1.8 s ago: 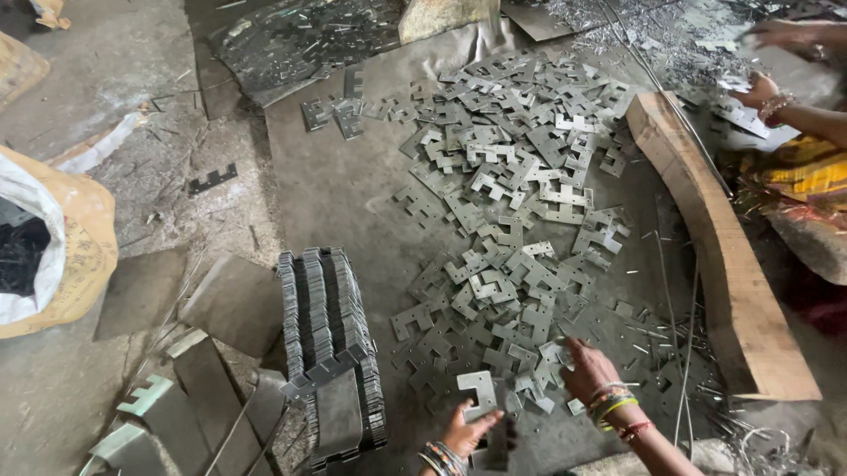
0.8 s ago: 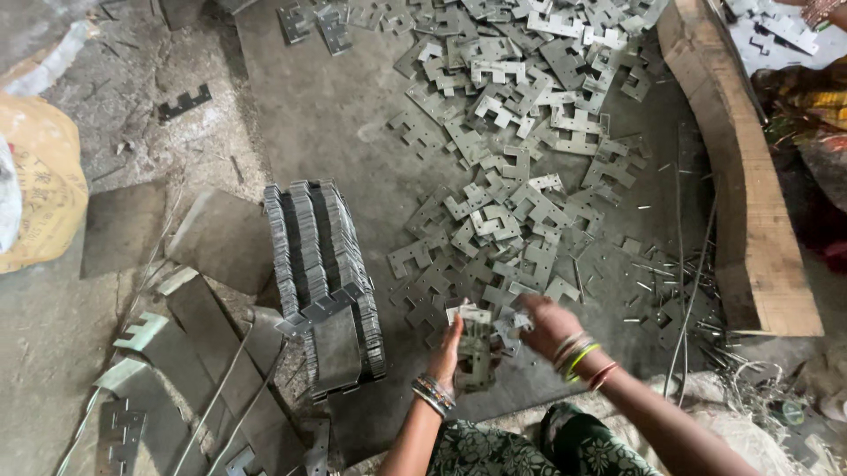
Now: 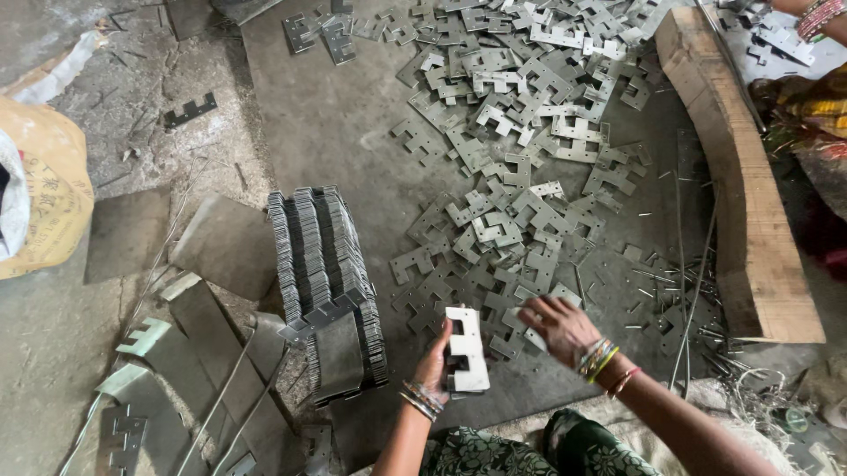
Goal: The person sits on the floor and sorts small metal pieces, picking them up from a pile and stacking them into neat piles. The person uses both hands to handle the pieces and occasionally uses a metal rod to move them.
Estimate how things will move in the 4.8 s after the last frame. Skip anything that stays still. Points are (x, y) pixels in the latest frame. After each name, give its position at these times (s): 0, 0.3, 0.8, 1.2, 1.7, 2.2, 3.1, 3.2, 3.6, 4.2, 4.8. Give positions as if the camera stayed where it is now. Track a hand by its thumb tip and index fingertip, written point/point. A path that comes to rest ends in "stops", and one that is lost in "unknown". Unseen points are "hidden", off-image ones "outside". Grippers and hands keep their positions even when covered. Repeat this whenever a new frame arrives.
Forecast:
bunch of notched metal plates: (464, 349) (466, 349) (466, 346) (469, 342) (480, 345) (451, 313) (453, 289) (466, 319) (440, 329) (461, 351) (452, 342)
left hand: (446, 323)/(468, 330) (444, 321)/(473, 317) (458, 334)/(465, 321) (469, 338)/(454, 318) (450, 320)/(465, 319) (456, 299)/(463, 294) (424, 295)/(439, 288) (449, 292)/(465, 285) (428, 314)/(447, 314) (438, 323)/(461, 330) (436, 325)/(452, 322)
right hand: (542, 326)/(519, 313) (559, 315)/(532, 304) (570, 303)/(561, 281) (557, 313)/(550, 302) (508, 338)/(515, 304) (509, 262)/(513, 236) unknown

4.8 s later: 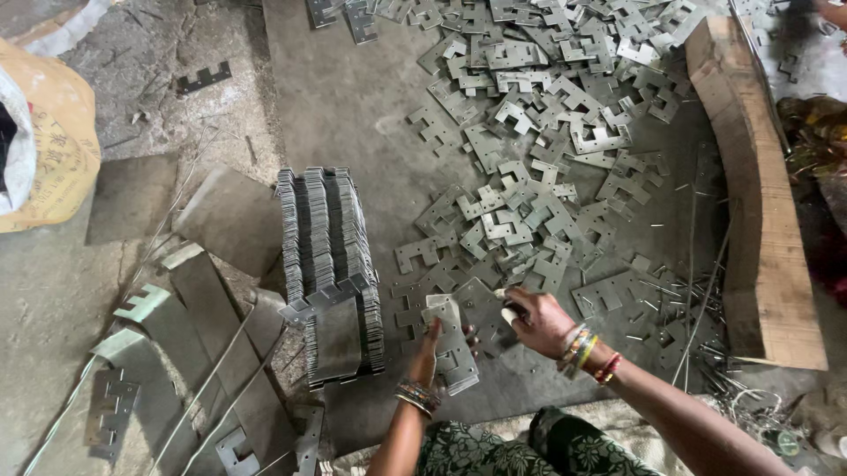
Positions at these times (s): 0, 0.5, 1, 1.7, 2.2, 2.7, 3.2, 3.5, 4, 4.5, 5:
bunch of notched metal plates: (451, 344) (458, 343) (459, 352) (474, 349) (466, 349) (473, 352) (480, 349) (480, 349) (477, 341) stops
left hand: (437, 326)/(453, 323) (457, 333)/(461, 329) (451, 334)/(454, 330) (455, 329)/(470, 328) (459, 339)/(469, 337) (470, 340)/(472, 331) (482, 346)/(488, 344) (479, 342)/(486, 339) (452, 311)/(484, 319) (466, 325)/(480, 323) (464, 323)/(473, 320)
right hand: (518, 313)/(507, 293) (547, 295)/(531, 274) (518, 317)/(499, 307) (545, 298)/(517, 290) (545, 301)/(530, 289) (556, 234)/(568, 202) (557, 254)/(570, 216) (575, 279)/(580, 259) (530, 295)/(521, 270) (529, 310)/(526, 282) (550, 318)/(553, 290)

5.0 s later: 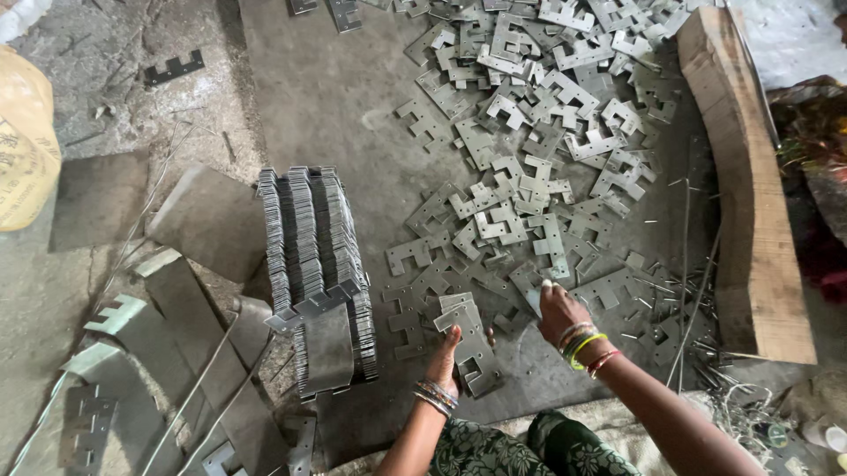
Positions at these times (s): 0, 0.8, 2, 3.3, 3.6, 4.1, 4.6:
left hand: (456, 324)/(465, 319) (428, 322)/(452, 322) (457, 338)/(467, 331) (451, 337)/(463, 329) (442, 334)/(465, 331) (434, 325)/(445, 318) (435, 319)/(437, 308)
right hand: (543, 316)/(545, 287) (519, 308)/(513, 280) (536, 312)/(524, 294) (542, 251)/(557, 228) (534, 284)/(529, 262) (574, 258)/(580, 221) (568, 268)/(566, 251)

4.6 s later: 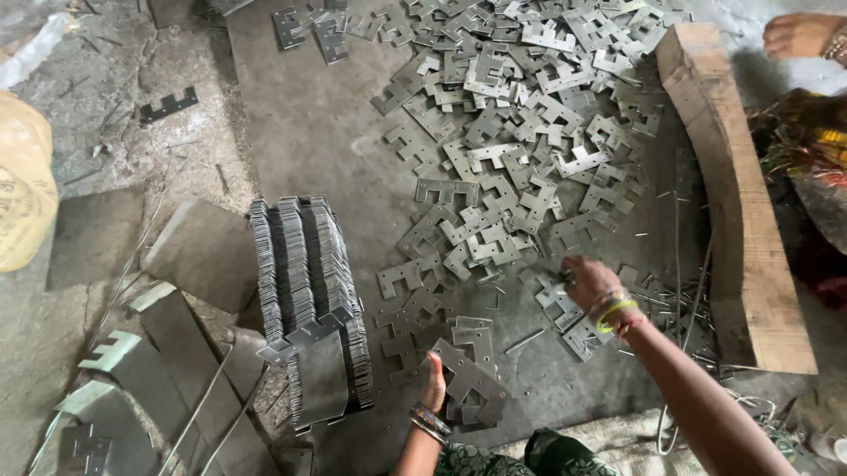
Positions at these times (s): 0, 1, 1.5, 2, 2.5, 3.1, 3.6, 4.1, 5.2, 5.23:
bunch of notched metal plates: (471, 373) (470, 369) (470, 374) (463, 376) (457, 371) hidden hidden (408, 324) (327, 336) (328, 336)
left hand: (431, 342)/(434, 329) (443, 354)/(476, 356) (449, 358)/(467, 354) (442, 355)/(460, 353) (443, 362)/(458, 359) (451, 338)/(471, 342) (496, 314)/(502, 322) (412, 340)/(407, 312) (259, 347)/(254, 330) (264, 348)/(260, 331)
right hand: (562, 285)/(559, 267) (564, 328)/(556, 304) (600, 319)/(585, 309) (516, 269)/(503, 252) (563, 283)/(544, 264) (515, 314)/(517, 286) (482, 344)/(476, 326) (451, 313)/(443, 271) (347, 367)/(354, 310) (348, 367)/(355, 308)

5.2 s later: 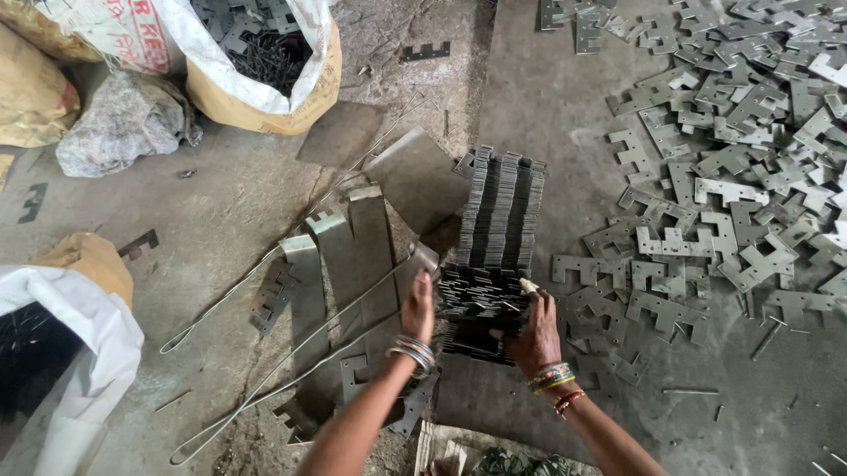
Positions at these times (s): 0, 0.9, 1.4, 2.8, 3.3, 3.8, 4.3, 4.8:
left hand: (433, 274)/(426, 261) (437, 268)/(437, 250) (444, 265)/(443, 244) (432, 257)/(439, 246) (549, 282)/(540, 263) (582, 280)/(585, 255) (602, 310)/(599, 271) (611, 312)/(620, 316)
right hand: (495, 328)/(528, 278) (489, 323)/(543, 275) (493, 329)/(538, 273) (480, 318)/(539, 261) (697, 292)/(695, 253) (644, 267)/(648, 224) (683, 346)/(682, 303) (709, 332)/(708, 314)

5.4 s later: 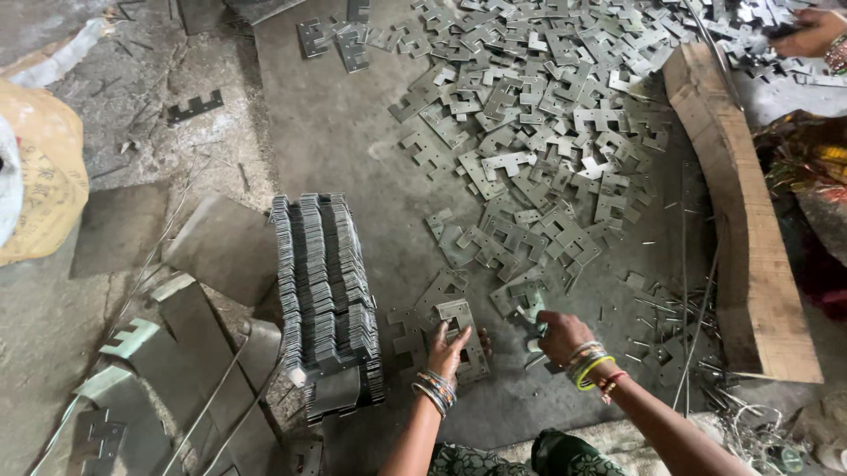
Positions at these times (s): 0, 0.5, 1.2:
left hand: (467, 327)/(451, 317) (471, 332)/(457, 322) (432, 315)/(469, 315)
right hand: (540, 342)/(537, 322) (526, 320)/(541, 295) (539, 299)/(516, 284)

